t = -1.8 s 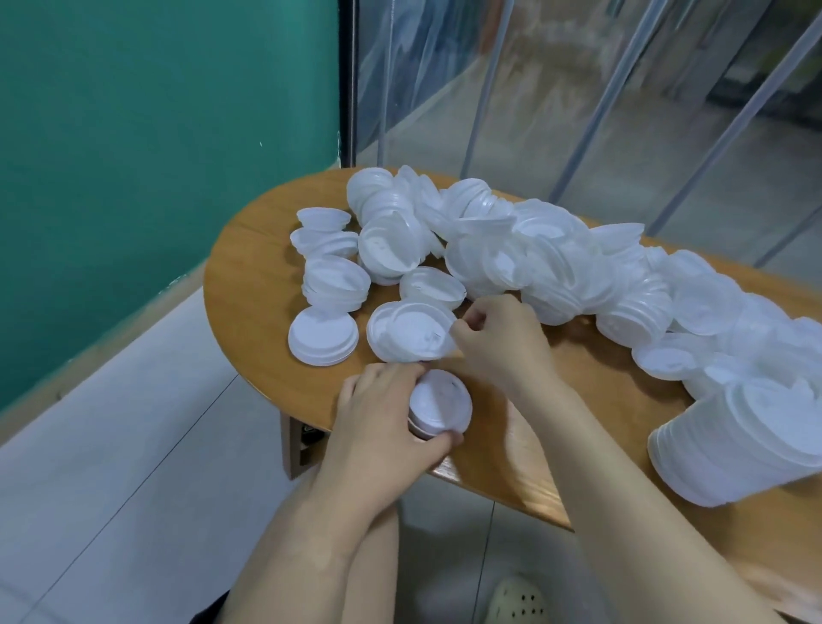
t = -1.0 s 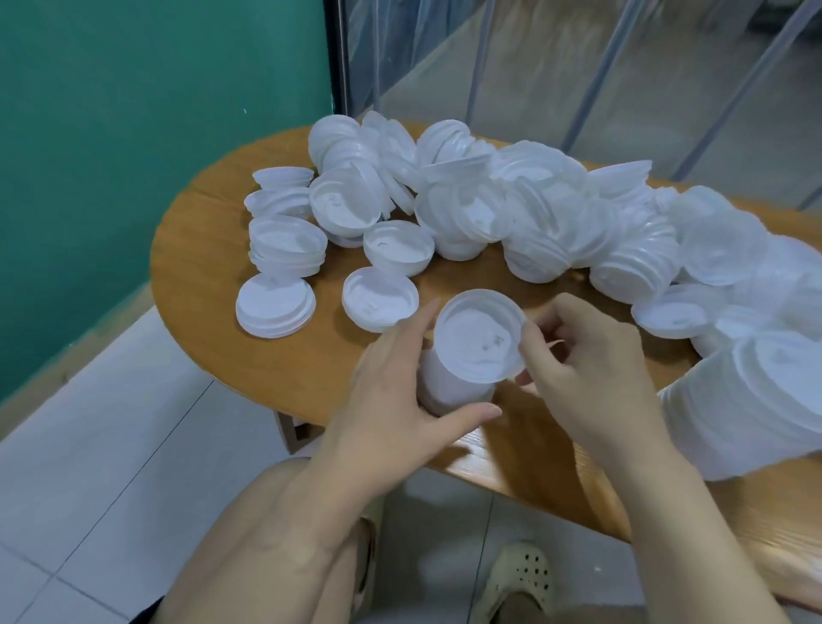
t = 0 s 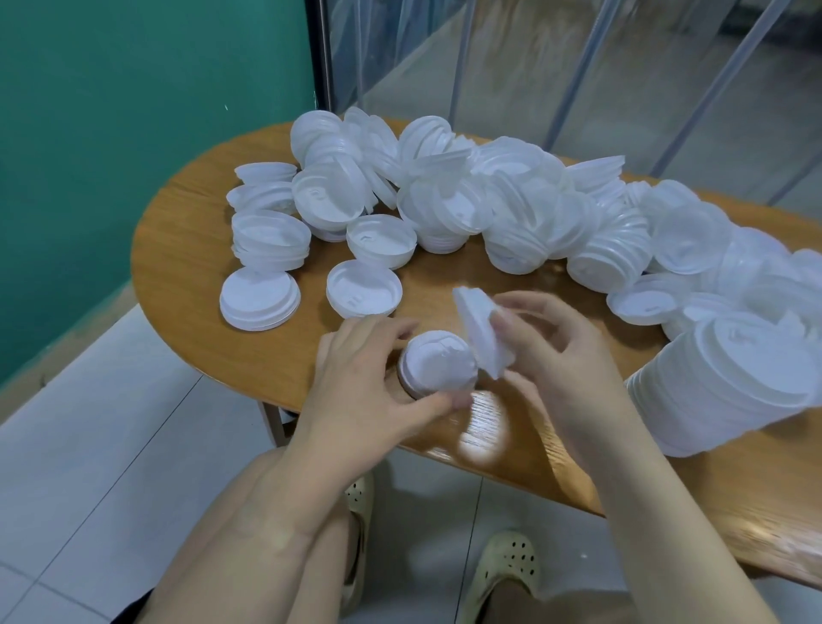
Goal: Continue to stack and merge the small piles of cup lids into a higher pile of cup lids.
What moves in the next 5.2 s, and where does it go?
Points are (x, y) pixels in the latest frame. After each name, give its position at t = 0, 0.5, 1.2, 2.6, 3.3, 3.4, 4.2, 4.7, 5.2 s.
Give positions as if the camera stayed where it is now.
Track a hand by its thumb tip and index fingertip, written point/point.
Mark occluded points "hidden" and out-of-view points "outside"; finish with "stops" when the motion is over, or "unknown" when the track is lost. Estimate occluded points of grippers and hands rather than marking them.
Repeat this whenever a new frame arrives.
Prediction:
white plastic cup lid: (480, 332) (443, 360) (432, 364) (397, 371) hidden hidden hidden hidden hidden
white plastic cup lid: (363, 287) (363, 287) (363, 287) (425, 303) (431, 376) (428, 374) (417, 374) stops
white plastic cup lid: hidden hidden hidden (412, 320) (425, 308) (425, 308) (425, 308) (432, 299) (467, 310)
left hand: (473, 402)/(428, 327) (458, 404)/(425, 344) (454, 405)/(418, 341) (410, 419)/(378, 356) (411, 422)/(387, 361) (412, 423)/(389, 363) (424, 415)/(397, 351) (422, 425)/(393, 357) (423, 425)/(394, 358)
right hand: (483, 312)/(492, 300) (423, 384)/(450, 312) (427, 354)/(439, 320) (432, 295)/(430, 294) (451, 335)/(450, 333) (453, 333)/(453, 333) (436, 345)/(444, 343) (447, 330)/(446, 323) (507, 302)/(491, 293)

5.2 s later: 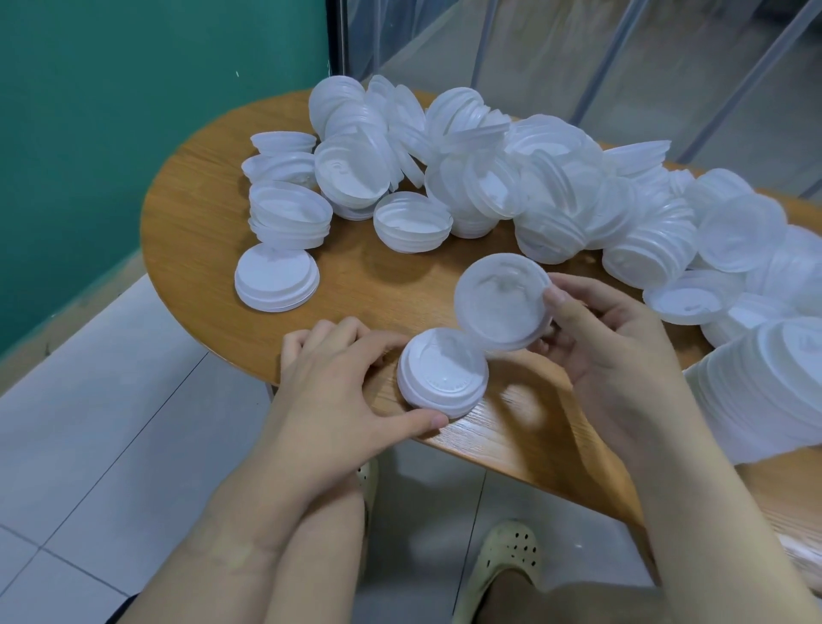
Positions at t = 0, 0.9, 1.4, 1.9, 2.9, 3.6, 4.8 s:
white plastic cup lid: (503, 301) (449, 356) (444, 363) (442, 360) (417, 345) (417, 345) hidden
white plastic cup lid: (412, 216) (412, 216) (412, 216) (412, 216) (398, 220) (513, 348) (414, 347)
left hand: (453, 423)/(420, 349) (454, 421)/(421, 348) (453, 421)/(420, 350) (451, 422)/(419, 349) (442, 394)/(403, 326) (436, 394)/(401, 327) (427, 401)/(405, 331)
right hand: (550, 295)/(529, 284) (482, 347)/(481, 342) (462, 359)/(470, 341) (428, 411)/(442, 336) (425, 211)/(446, 235) (557, 354)/(546, 361) (400, 388)/(424, 319)

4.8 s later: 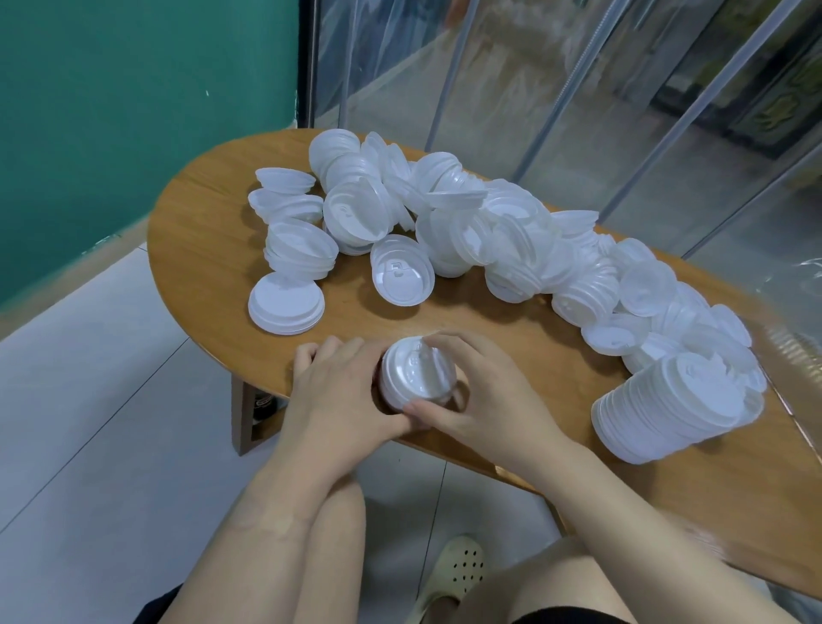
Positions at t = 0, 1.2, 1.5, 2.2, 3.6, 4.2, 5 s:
white plastic cup lid: (403, 275) (403, 275) (403, 275) (449, 303) (422, 362) stops
left hand: (432, 412)/(406, 355) (434, 410)/(406, 334) (434, 407)/(400, 335) (439, 401)/(402, 340) (433, 397)/(403, 348) stops
right hand: (409, 402)/(423, 345) (411, 402)/(424, 334) (434, 308)/(446, 294) (476, 295)/(473, 297) (421, 388)/(440, 329) (410, 388)/(428, 333) (420, 358)/(429, 325)

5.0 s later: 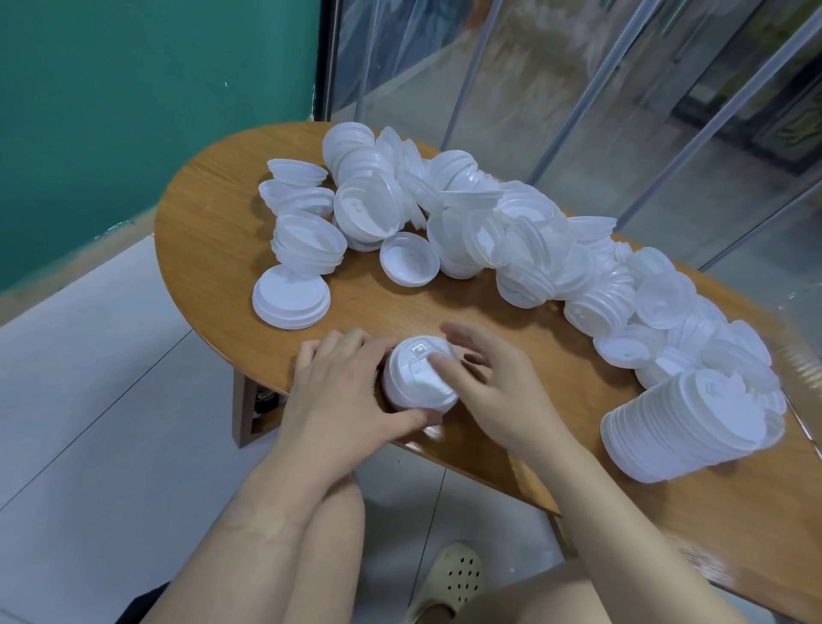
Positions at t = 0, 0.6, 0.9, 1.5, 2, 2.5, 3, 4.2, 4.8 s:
white plastic cup lid: (410, 259) (408, 257) (422, 278) (496, 362) (433, 358) (425, 362) stops
left hand: (447, 414)/(412, 347) (435, 403)/(400, 341) (436, 404)/(402, 340) (441, 409)/(404, 350) (440, 405)/(408, 346) (424, 408)/(406, 345) (425, 410)/(403, 343) (441, 419)/(405, 339) (449, 402)/(402, 333)
right hand: (426, 361)/(436, 327) (431, 271)/(443, 289) (454, 293)/(448, 313) (529, 366)/(535, 389) (465, 387)/(459, 350) (436, 402)/(434, 365) (409, 395)/(433, 328) (416, 316)/(426, 265) (398, 286)/(411, 247)

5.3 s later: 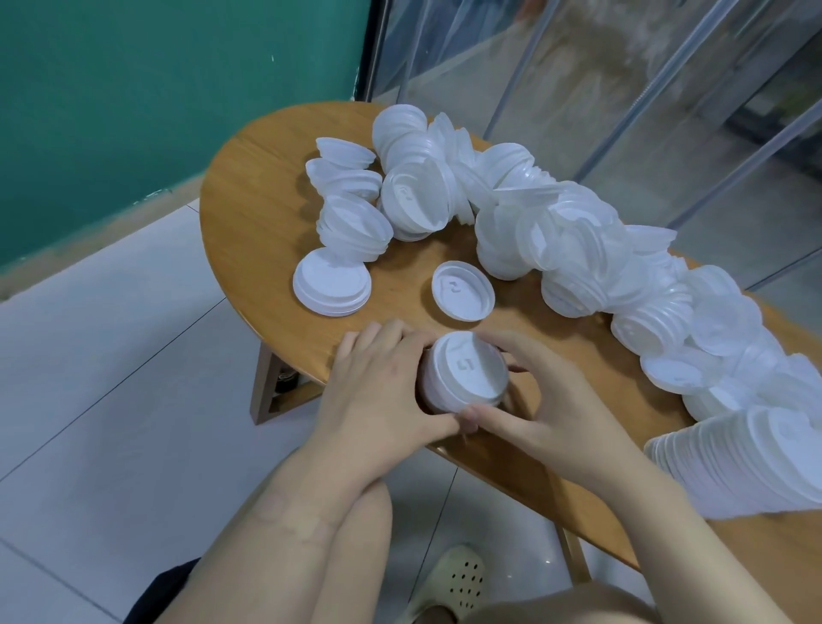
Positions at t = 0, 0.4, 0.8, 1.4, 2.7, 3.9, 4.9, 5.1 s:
white plastic cup lid: (462, 291) (462, 291) (462, 291) (462, 290) (478, 364) (465, 365) (433, 360) (433, 360)
white plastic cup lid: (356, 220) (356, 220) (356, 220) (356, 220) (356, 220) (356, 220) (355, 221) (388, 231)
left hand: (484, 418)/(445, 341) (480, 422)/(447, 344) (477, 416)/(444, 340) (479, 425)/(444, 350) (478, 423)/(444, 350) (477, 421)/(444, 346) (446, 399)/(405, 340) (452, 405)/(417, 342)
right hand: (462, 412)/(470, 338) (459, 413)/(461, 341) (449, 403)/(468, 335) (453, 323)/(444, 242) (465, 397)/(489, 320) (457, 394)/(474, 330) (364, 231)/(364, 246) (388, 241)/(385, 248)

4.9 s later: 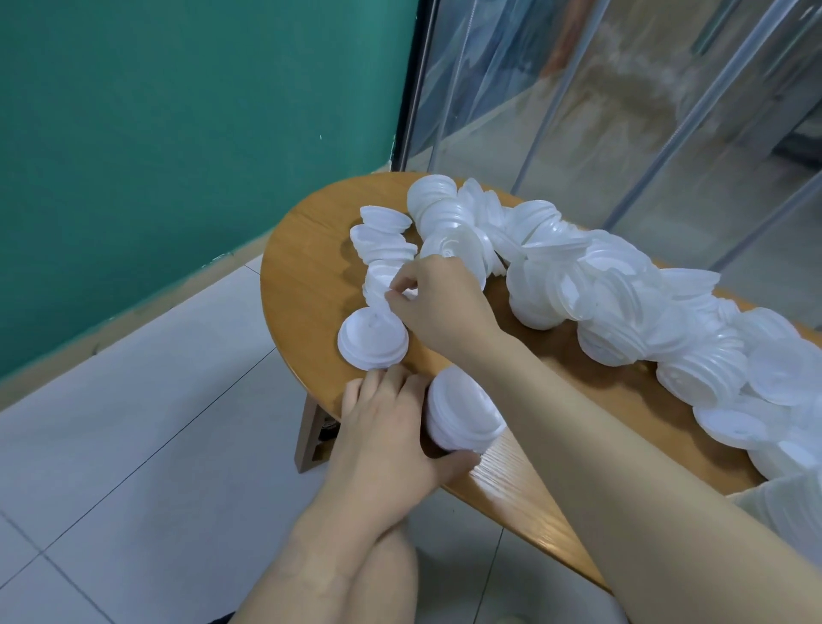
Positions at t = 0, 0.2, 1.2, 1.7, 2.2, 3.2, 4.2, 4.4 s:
white plastic cup lid: (393, 282) (424, 291) (577, 382) (564, 404) (514, 415) stops
white plastic cup lid: hidden hidden (579, 372) (575, 387) (566, 381) (566, 381) (554, 374) (562, 376)
left hand: (483, 453)/(442, 393) (489, 459)/(453, 394) (521, 483)/(488, 413) stops
right hand: (402, 291)/(402, 304) (423, 300)/(421, 307) (603, 380)/(593, 384) (608, 404)/(585, 396) (557, 419)/(551, 448) (501, 456)/(518, 389) (551, 408)/(551, 403) (575, 386)/(573, 387)

